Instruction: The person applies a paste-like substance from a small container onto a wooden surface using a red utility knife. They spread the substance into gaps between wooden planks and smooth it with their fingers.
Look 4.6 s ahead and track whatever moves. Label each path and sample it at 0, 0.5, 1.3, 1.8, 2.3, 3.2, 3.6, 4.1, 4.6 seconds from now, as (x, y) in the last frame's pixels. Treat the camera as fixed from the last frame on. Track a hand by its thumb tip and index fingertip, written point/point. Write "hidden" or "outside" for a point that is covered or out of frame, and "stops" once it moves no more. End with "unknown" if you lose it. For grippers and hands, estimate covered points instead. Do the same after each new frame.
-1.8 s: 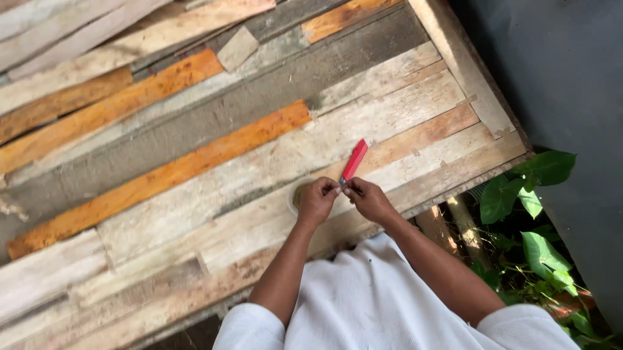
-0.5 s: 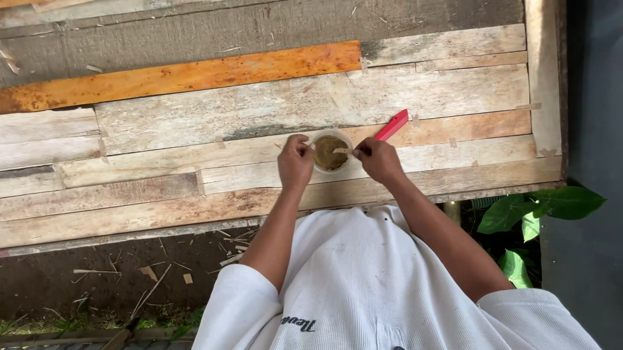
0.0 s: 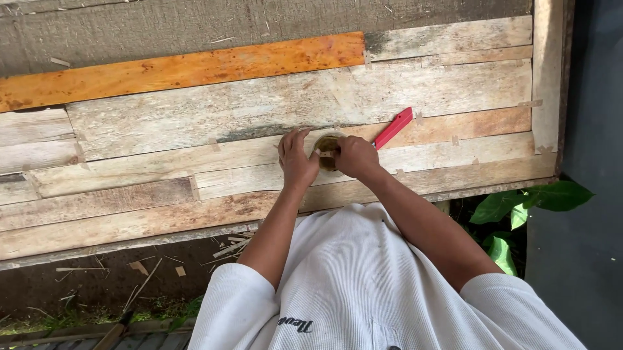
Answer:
short strip of tan paper tape: (328, 154) (327, 155) (332, 153) (335, 150) (404, 116) (420, 67) stops
left hand: (316, 150)/(308, 131) (316, 146)/(305, 129) (320, 146)/(307, 127) (321, 146)/(301, 124) (330, 141)/(309, 119) (405, 64)/(419, 51) (407, 69)/(430, 57) (410, 67)/(428, 56) (424, 67)/(429, 45)
right hand: (335, 155)/(340, 152) (333, 147)/(334, 144) (335, 141)/(341, 135) (344, 142)/(348, 137) (405, 117)/(406, 114) (424, 74)/(421, 85) (426, 71)/(423, 81) stops

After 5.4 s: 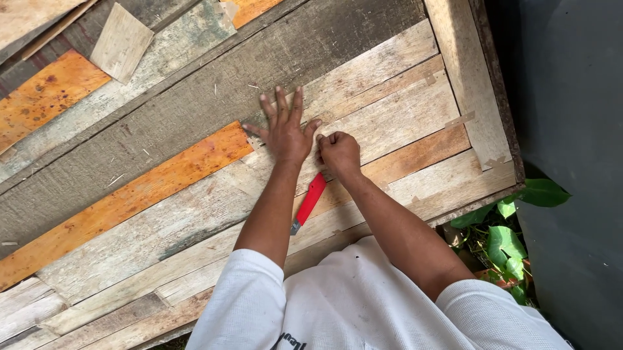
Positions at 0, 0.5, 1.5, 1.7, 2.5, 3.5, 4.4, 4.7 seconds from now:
short strip of tan paper tape: (317, 134) (315, 128) (322, 124) (324, 122) (317, 126) stops
strip of tan paper tape: hidden hidden hidden hidden hidden (331, 143) (265, 261) (251, 268)
left hand: (319, 118)/(297, 85) (311, 114)/(298, 89) (322, 131)/(298, 88) (324, 131)/(298, 88) (305, 112)/(297, 87) (296, 132)/(293, 108) (258, 273)/(254, 278) (243, 277)/(239, 278)
right hand: (315, 139)/(318, 150) (314, 139)/(319, 150) (325, 137)/(328, 147) (327, 141)/(330, 148) (316, 135)/(332, 130) (331, 148)/(328, 141) (270, 254)/(265, 243) (259, 263)/(264, 257)

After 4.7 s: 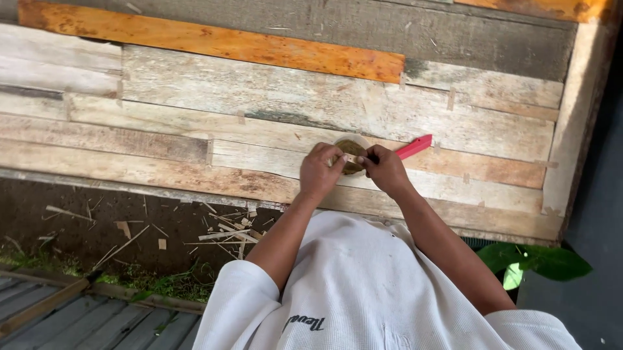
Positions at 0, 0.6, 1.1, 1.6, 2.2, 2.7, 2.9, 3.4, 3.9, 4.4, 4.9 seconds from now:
strip of tan paper tape: (352, 158) (349, 156) (355, 156) (348, 162) (346, 165) (349, 164) (364, 157) (358, 164) (356, 165) (354, 165) (344, 168)
left hand: (346, 158)/(340, 157) (338, 155)/(335, 154) (323, 144)/(316, 138) (343, 160)/(326, 136) (344, 159)/(320, 136) (339, 162)/(320, 132) (343, 157)/(328, 131) (359, 163)/(345, 164) (349, 167)/(346, 167) (344, 172)/(342, 171) (330, 181)/(329, 179)
right hand: (359, 160)/(363, 160) (361, 159)/(365, 158) (364, 158)/(367, 158) (352, 162)/(356, 163) (354, 167)/(357, 167) (363, 170)/(361, 167) (380, 164)/(378, 159) (368, 163)/(373, 160) (364, 160)/(369, 157) (358, 163)/(373, 149) (359, 159)/(372, 148)

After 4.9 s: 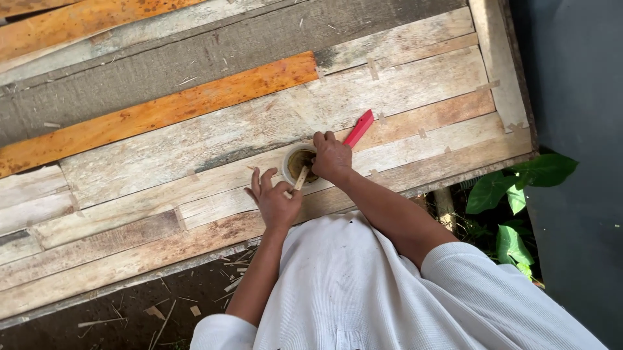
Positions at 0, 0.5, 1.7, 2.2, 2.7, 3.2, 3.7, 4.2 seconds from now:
strip of tan paper tape: (302, 178) (319, 167) (450, 74) (460, 52) (445, 45) (436, 50) (435, 55) (437, 56)
left hand: (294, 195)/(292, 195) (308, 178)/(305, 182) (425, 91)/(422, 63) (442, 58)/(432, 36) (427, 67)/(420, 48) (423, 67)/(434, 37) (418, 72)/(436, 46) (421, 76)/(435, 56)
right hand: (312, 163)/(319, 148) (322, 149)/(325, 139) (463, 79)/(457, 88) (468, 59)/(468, 63) (454, 52)/(453, 57) (444, 54)/(442, 59) (441, 56)/(440, 61) (436, 60)/(437, 67)

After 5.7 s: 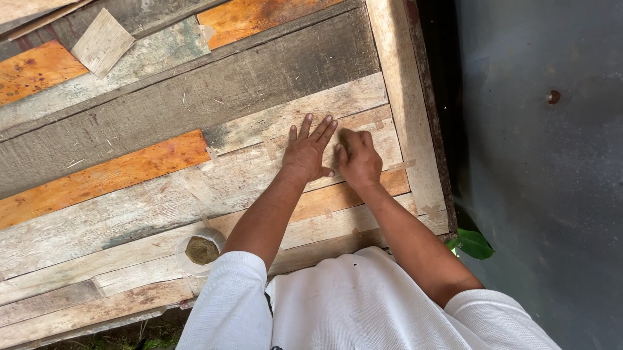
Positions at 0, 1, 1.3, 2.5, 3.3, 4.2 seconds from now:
left hand: (331, 175)/(335, 124) (330, 162)/(324, 113) (333, 163)/(319, 110) (331, 162)/(320, 110) (332, 160)/(320, 110) (308, 230)/(306, 238)
right hand: (340, 147)/(342, 132) (332, 146)/(333, 116) (336, 138)/(333, 115) (329, 134)/(350, 127) (338, 146)/(351, 132) (315, 207)/(322, 214)

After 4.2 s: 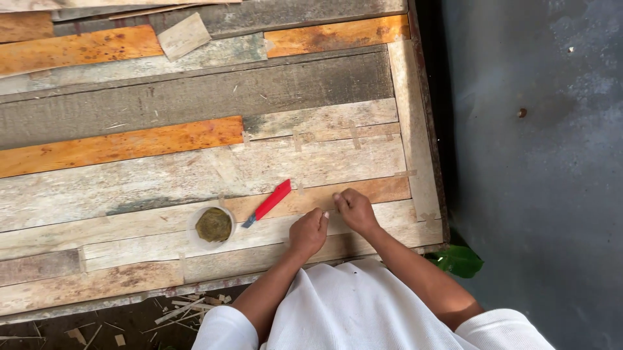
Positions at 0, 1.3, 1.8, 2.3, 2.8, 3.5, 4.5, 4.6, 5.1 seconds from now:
small clear plastic cup with brown contents: (212, 226) (212, 226) (211, 226) (211, 225) (210, 234) (133, 228) (98, 226) stops
red utility knife: (270, 202) (270, 202) (273, 199) (275, 203) (250, 224) (214, 246) (217, 249) (217, 247) (222, 248)
left hand: (327, 214)/(321, 225) (180, 281)/(150, 264) (199, 237)/(178, 222) (192, 234)/(192, 225) (186, 233)/(189, 222) (113, 237)/(114, 228) (98, 185)/(77, 159) (98, 176)/(81, 148) (111, 167)/(103, 146)
right hand: (335, 194)/(338, 205) (257, 236)/(249, 216) (264, 221)/(254, 212) (258, 208)/(256, 200) (235, 220)/(245, 213) (201, 246)/(214, 236) (203, 250)/(220, 237) (202, 249)/(221, 236) (209, 248)/(225, 235)

